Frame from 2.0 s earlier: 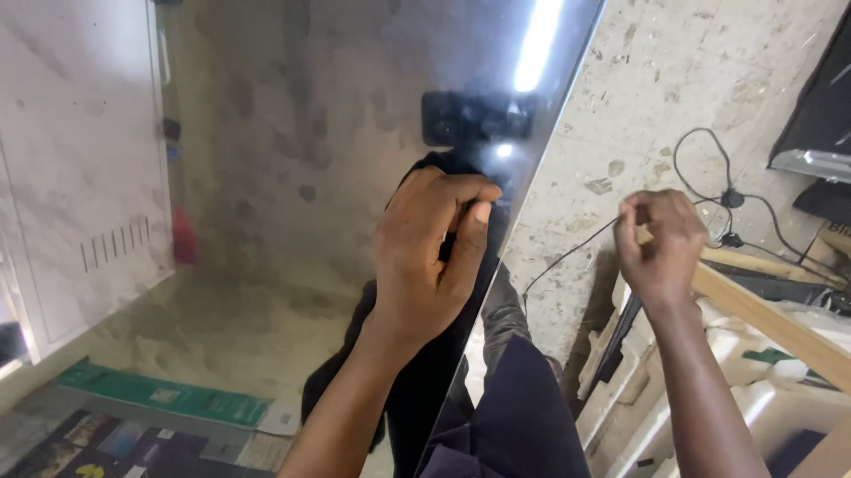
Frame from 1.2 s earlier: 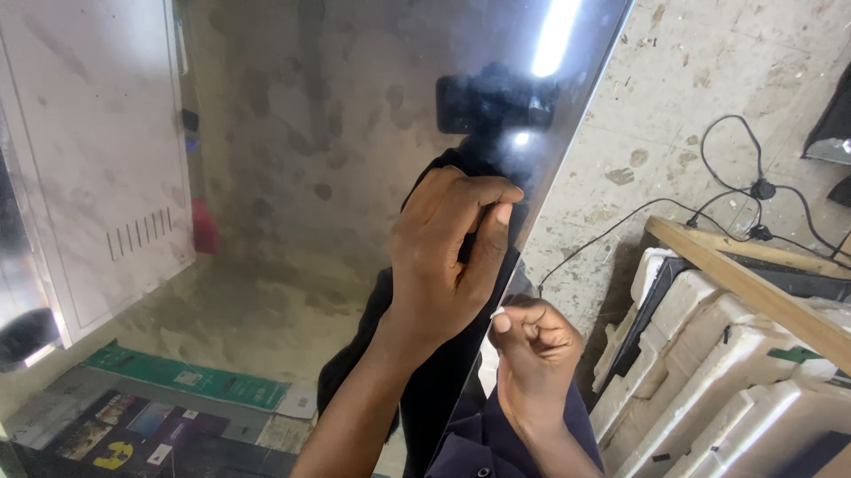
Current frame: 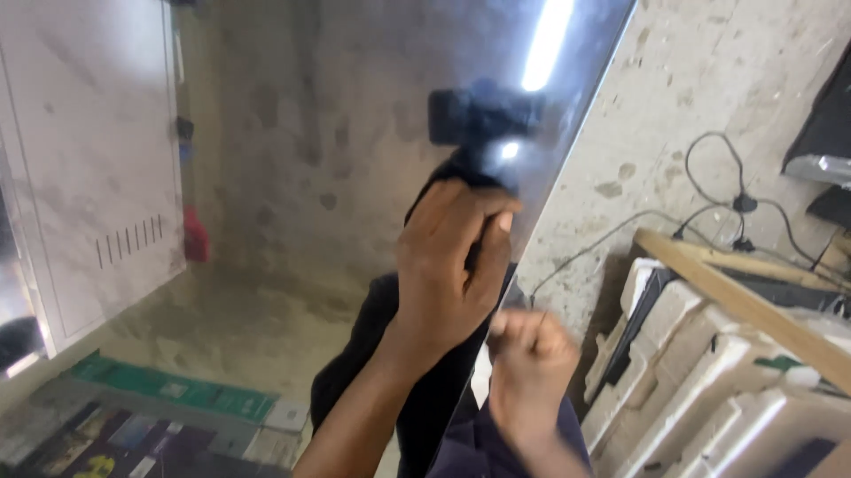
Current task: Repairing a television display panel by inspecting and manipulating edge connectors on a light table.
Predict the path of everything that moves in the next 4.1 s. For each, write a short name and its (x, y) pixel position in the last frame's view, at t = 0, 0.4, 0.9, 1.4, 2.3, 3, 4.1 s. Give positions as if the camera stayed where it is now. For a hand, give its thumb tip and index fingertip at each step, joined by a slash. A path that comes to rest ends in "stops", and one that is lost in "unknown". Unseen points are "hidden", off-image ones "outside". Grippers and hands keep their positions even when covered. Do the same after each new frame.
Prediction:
right hand: (503, 319)/(522, 343) (523, 282)/(533, 306) (515, 293)/(531, 317) (506, 302)/(510, 317) (496, 329)/(493, 323) (500, 318)/(507, 347) (517, 310)/(539, 338)

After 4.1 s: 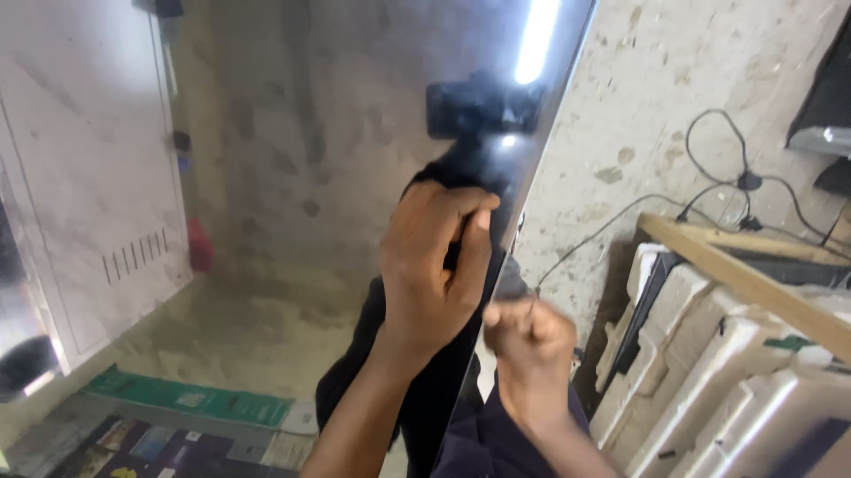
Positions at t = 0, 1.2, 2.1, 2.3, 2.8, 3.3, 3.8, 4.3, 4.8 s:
small white cleaning wad: hidden (486, 319) (486, 321) hidden hidden hidden (507, 285) (500, 298) (500, 297)
right hand: (507, 306)/(530, 333) (510, 302)/(511, 344) (500, 310)/(494, 337) (497, 295)/(505, 312) (519, 281)/(510, 314) (507, 297)/(501, 327) (512, 294)/(519, 294) (503, 306)/(504, 295) (502, 305)/(500, 295)

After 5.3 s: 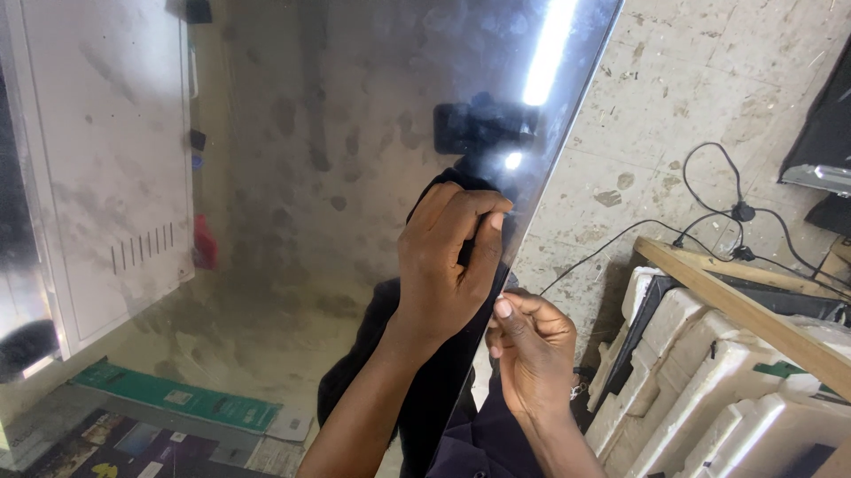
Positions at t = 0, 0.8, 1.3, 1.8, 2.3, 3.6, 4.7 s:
small white cleaning wad: (500, 299) (488, 323) hidden hidden hidden hidden hidden
right hand: (501, 309)/(499, 300) (508, 320)/(497, 331) (510, 295)/(506, 303) (527, 294)/(520, 301) (508, 302)/(506, 309) (508, 308)/(505, 317) (526, 272)/(512, 290)

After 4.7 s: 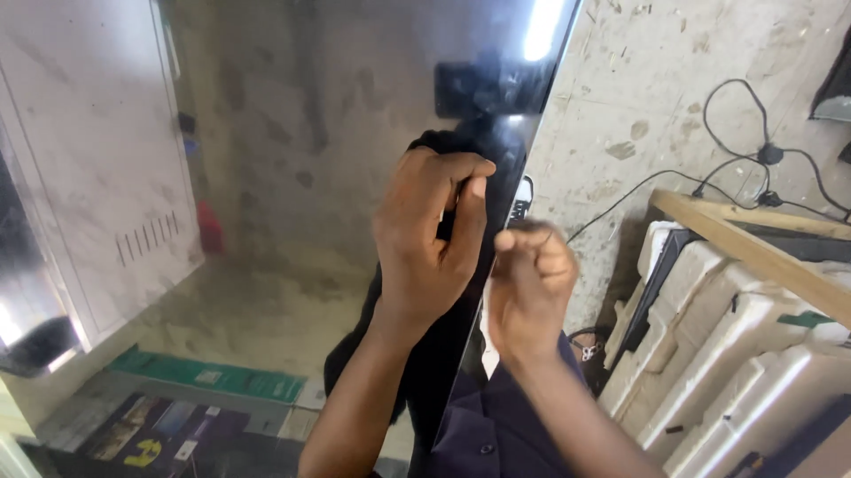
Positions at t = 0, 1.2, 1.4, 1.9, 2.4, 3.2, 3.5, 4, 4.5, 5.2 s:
right hand: (518, 244)/(504, 264) (498, 263)/(506, 286) (511, 270)/(510, 294) (491, 292)/(496, 311) (503, 274)/(502, 288) (504, 264)/(501, 289) (509, 262)/(500, 291) (491, 290)/(504, 318) (503, 273)/(504, 290) (494, 285)/(506, 313)

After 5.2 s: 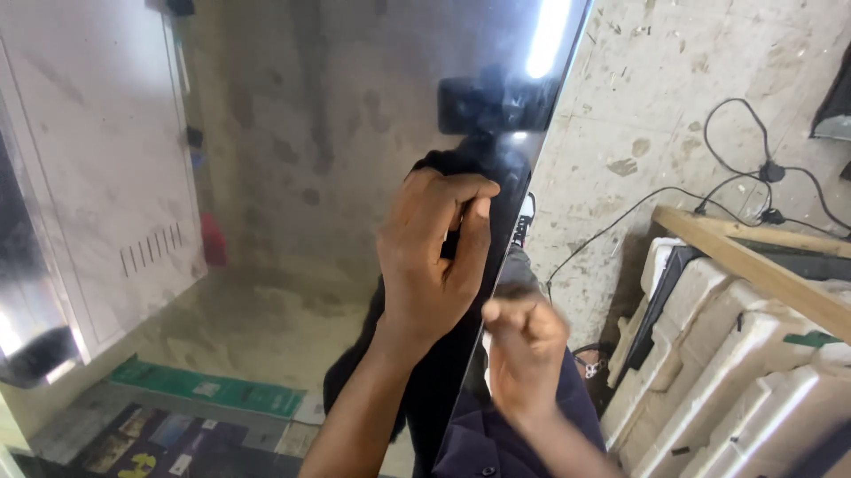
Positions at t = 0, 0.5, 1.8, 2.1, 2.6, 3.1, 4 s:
small white cleaning wad: hidden hidden (495, 286) (499, 277) (486, 307) hidden hidden
right hand: (499, 298)/(511, 327) (505, 269)/(519, 288) (498, 293)/(501, 284) (495, 287)/(501, 292) (488, 305)/(511, 336) (497, 281)/(508, 297) (504, 277)/(502, 292)

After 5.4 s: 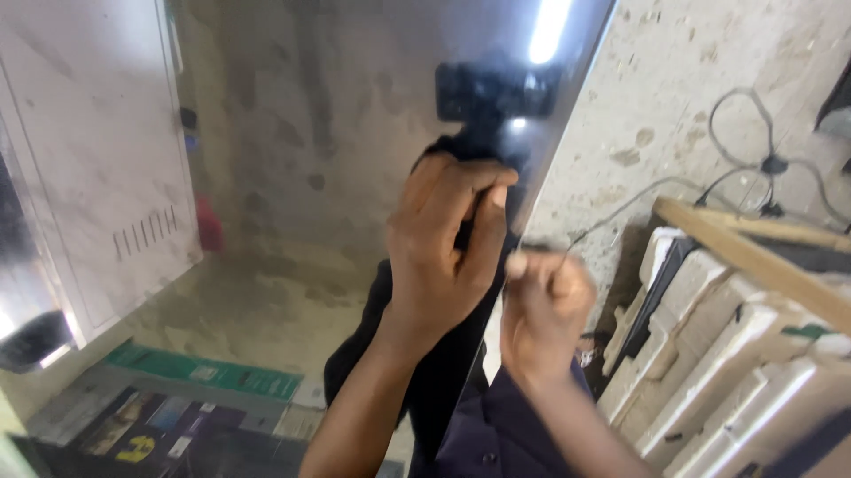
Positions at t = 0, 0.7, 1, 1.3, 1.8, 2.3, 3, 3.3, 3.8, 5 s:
left hand: (494, 188)/(511, 181) (494, 189)/(511, 182) (484, 186)/(502, 182) (474, 185)/(497, 180) (480, 186)/(498, 183) (478, 186)/(497, 183) (496, 187)/(512, 180) (496, 184)/(510, 179) (497, 185)/(513, 183) (504, 189)/(517, 185)
right hand: (515, 270)/(527, 304) (532, 265)/(532, 297) (512, 278)/(511, 290) (522, 275)/(522, 285) (511, 282)/(514, 289) (511, 298)/(510, 307) (513, 295)/(523, 313) (497, 301)/(512, 313) (521, 274)/(518, 290) (518, 259)/(524, 284)

